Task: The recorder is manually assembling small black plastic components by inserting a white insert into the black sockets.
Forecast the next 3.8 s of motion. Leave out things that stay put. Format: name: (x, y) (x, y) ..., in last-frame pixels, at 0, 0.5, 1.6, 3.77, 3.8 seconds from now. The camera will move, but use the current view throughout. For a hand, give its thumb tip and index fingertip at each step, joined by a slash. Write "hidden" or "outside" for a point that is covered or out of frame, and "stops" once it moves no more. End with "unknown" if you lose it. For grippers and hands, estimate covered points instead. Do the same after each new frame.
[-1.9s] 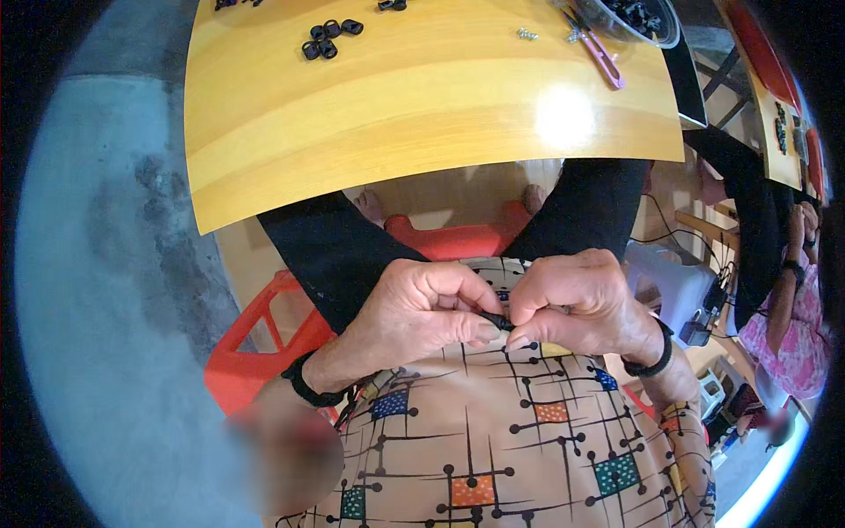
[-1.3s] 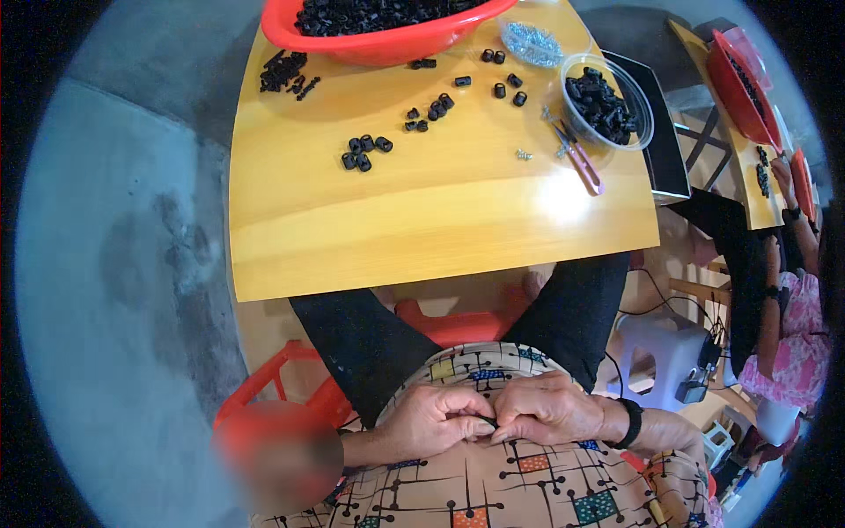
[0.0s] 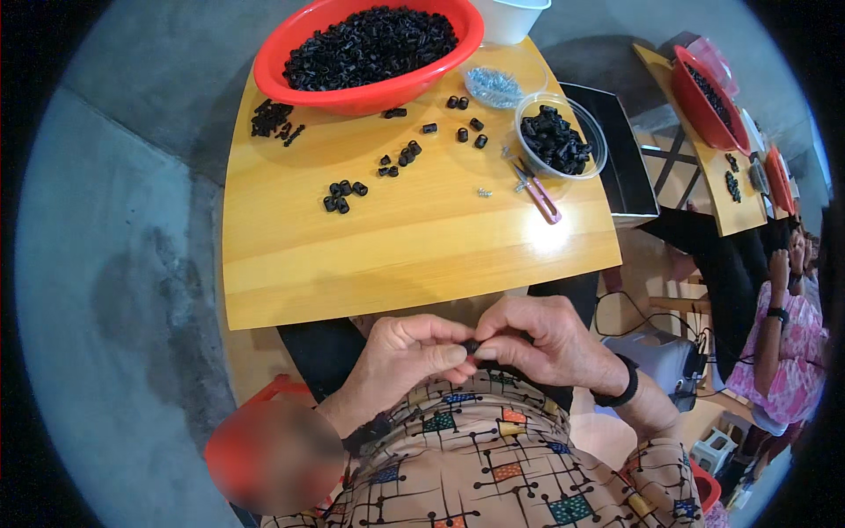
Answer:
black plastic cord-lock assembly: (471, 347) (599, 124) hidden hidden hidden
left hand: (461, 352)/(472, 339) (396, 272)/(404, 260) (419, 191)/(418, 162) (475, 214)/(477, 207) (475, 215)/(478, 208)
right hand: (485, 353)/(492, 341) (605, 128)/(606, 121) (490, 200)/(496, 197) (491, 213)/(494, 209) (491, 213)/(494, 209)

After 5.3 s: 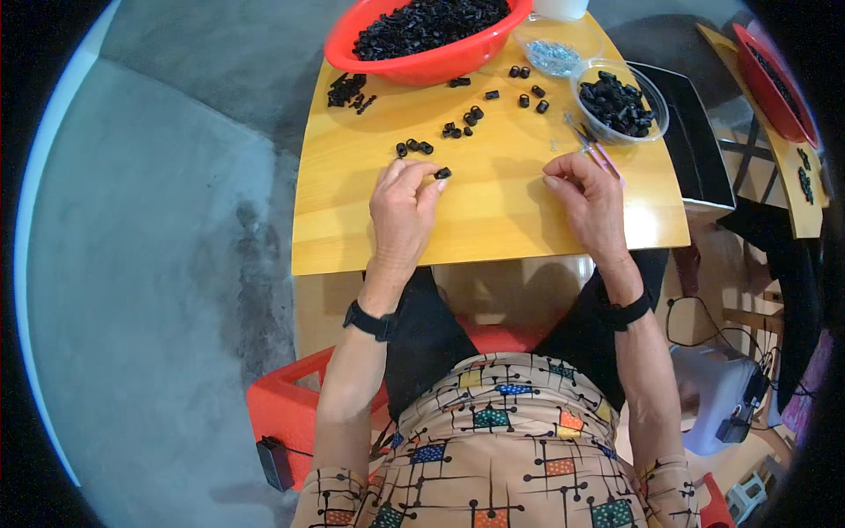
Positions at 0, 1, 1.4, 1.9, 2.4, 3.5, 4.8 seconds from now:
black plastic socket: (442, 173) (496, 238) (490, 235) (497, 255) (495, 280) (442, 289) (502, 346)
small silvery spring: (545, 176) (500, 230) (504, 253) (504, 257) hidden (444, 289) hidden
black plastic plunger insert: hidden hidden hidden hidden hidden (478, 124) (511, 350)
left hand: (435, 184)/(434, 169) (497, 248)/(502, 233) (476, 232)/(486, 225) (486, 251)/(493, 244) (484, 280)/(495, 276) (427, 285)/(446, 278) (494, 347)/(505, 335)
right hand: (552, 180)/(555, 176) (510, 237)/(508, 230) (511, 260)/(511, 244) (509, 265)/(511, 249) (504, 279)/(506, 262) (481, 129)/(483, 118) (514, 346)/(520, 342)

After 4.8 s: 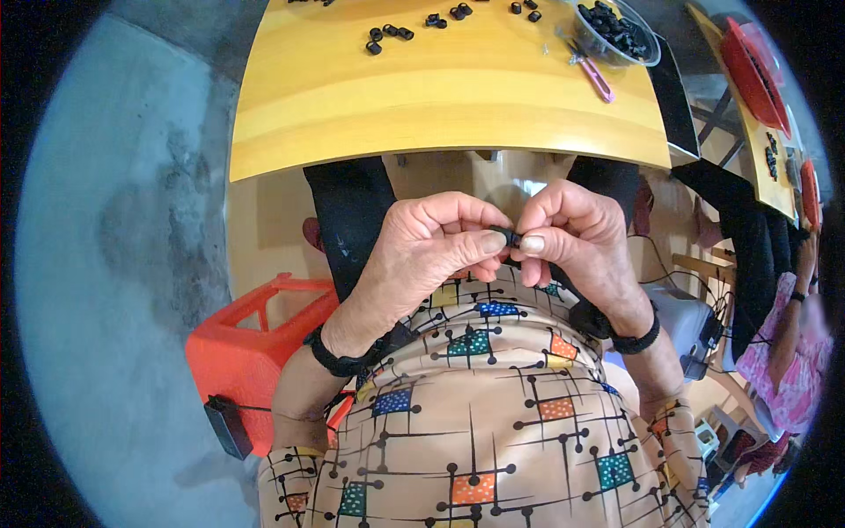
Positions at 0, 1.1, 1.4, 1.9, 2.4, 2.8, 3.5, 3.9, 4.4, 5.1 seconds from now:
black plastic socket: (503, 238) (504, 338) hidden hidden hidden hidden hidden hidden hidden hidden
bunch of black plastic sockets: (528, 9) (528, 9) (528, 9) (528, 9) (528, 9) (520, 5) (512, 9) stops
left hand: (495, 238)/(504, 226) (507, 356)/(498, 341) (506, 299)/(500, 289) (500, 97)/(500, 91) (504, 35)/(503, 18) (538, 30)/outside (520, 23)/(514, 4) (466, 13)/outside (469, 13)/outside (469, 16)/(466, 5)
right hand: (521, 234)/(525, 231) (506, 352)/(512, 321) (508, 291)/(506, 271) (650, 46)/(649, 39) (547, 114)/(548, 101) stops

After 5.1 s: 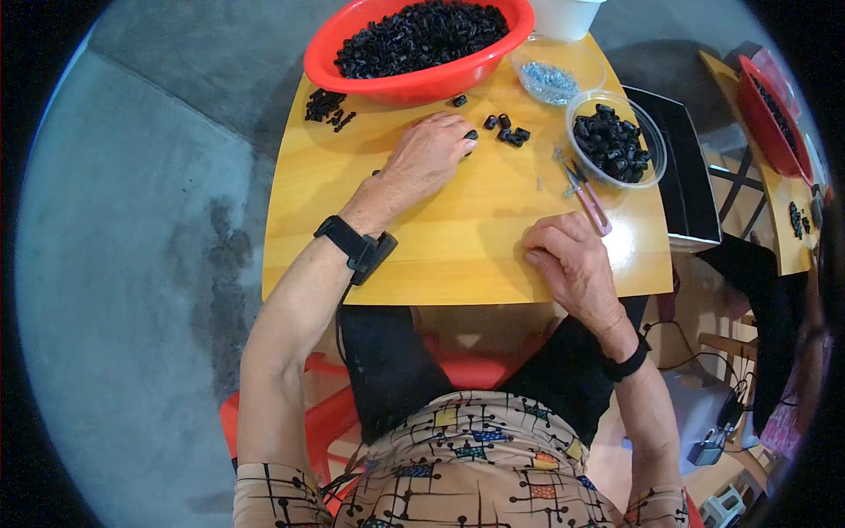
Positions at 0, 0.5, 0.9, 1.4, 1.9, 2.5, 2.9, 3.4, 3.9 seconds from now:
left hand: (471, 145)/(469, 127) (446, 186)/(459, 156) (360, 207)/(362, 184) (371, 220)/(367, 202) (378, 217)/(375, 200) (389, 191)/(371, 185) (384, 197)/(372, 189) (379, 208)/(371, 190) (382, 208)/(378, 199)
right hand: (539, 255)/(539, 247) (541, 254)/(541, 247) (559, 234)/(559, 225) (553, 197)/(562, 179) (552, 192)/(561, 192) (536, 242)/(547, 241) (538, 245)/(546, 245) (541, 243)/(546, 238) (542, 237)/(545, 232)

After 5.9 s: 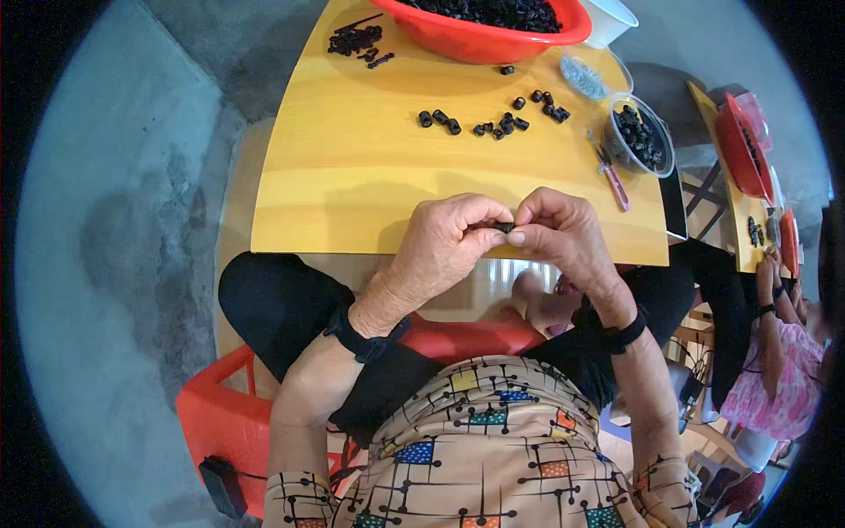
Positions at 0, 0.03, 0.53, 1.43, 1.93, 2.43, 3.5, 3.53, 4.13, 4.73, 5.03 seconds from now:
black plastic socket: (503, 227) (503, 226) (482, 201) (472, 197) (491, 201) (502, 226) (514, 243) (514, 244) (516, 270) (543, 342) (573, 392)
small silvery spring: (512, 227) (512, 226) (486, 201) (477, 196) (497, 202) hidden hidden hidden hidden hidden hidden
black plastic plunger insert: hidden hidden hidden (510, 164) (542, 197) (515, 229) (530, 245) (530, 245) (528, 276) (558, 346) (587, 395)
left hand: (498, 239)/(501, 221) (498, 239)/(502, 221) (483, 213)/(483, 198) (474, 206)/(476, 192) (492, 210)/(493, 196) (505, 229)/(510, 217) (512, 251)/(517, 233) (511, 253)/(517, 235) (513, 281)/(519, 264) (542, 352)/(545, 336) (567, 402)/(579, 375)
right hand: (510, 235)/(520, 230) (510, 235)/(521, 231) (511, 177)/(513, 180) (519, 167)/(522, 161) (546, 204)/(550, 185) (523, 234)/(521, 207) (534, 249)/(537, 239) (532, 250)/(536, 239) (530, 281)/(536, 272) (567, 347)/(568, 338) (593, 400)/(597, 390)

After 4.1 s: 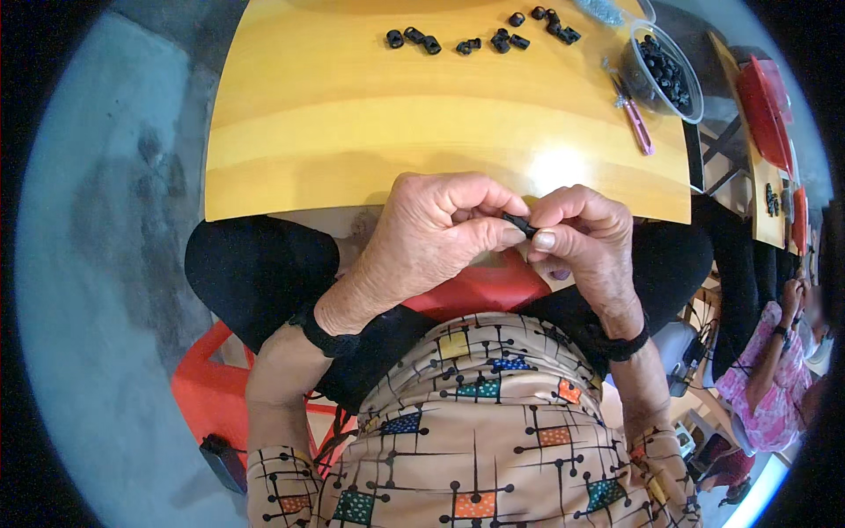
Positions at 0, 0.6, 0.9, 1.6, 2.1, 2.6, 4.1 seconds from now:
black plastic socket: (515, 220) (549, 315) (581, 383) (564, 416) (561, 449) (565, 434) (546, 382)
black plastic plunger insert: (529, 230) (564, 320) (595, 384) (575, 416) (571, 448) (573, 435) (557, 385)
left hand: (511, 234)/(519, 214) (544, 326)/(549, 306) (571, 390)/(588, 362) (559, 425)/(565, 405) (556, 457)/(558, 444) (558, 445)/(562, 430) (552, 394)/(549, 379)
right hand: (533, 236)/(540, 225) (576, 323)/(577, 311) (601, 392)/(607, 380) (583, 420)/(588, 409) (572, 459)/(582, 443) (575, 447)/(587, 431) (561, 393)/(564, 380)

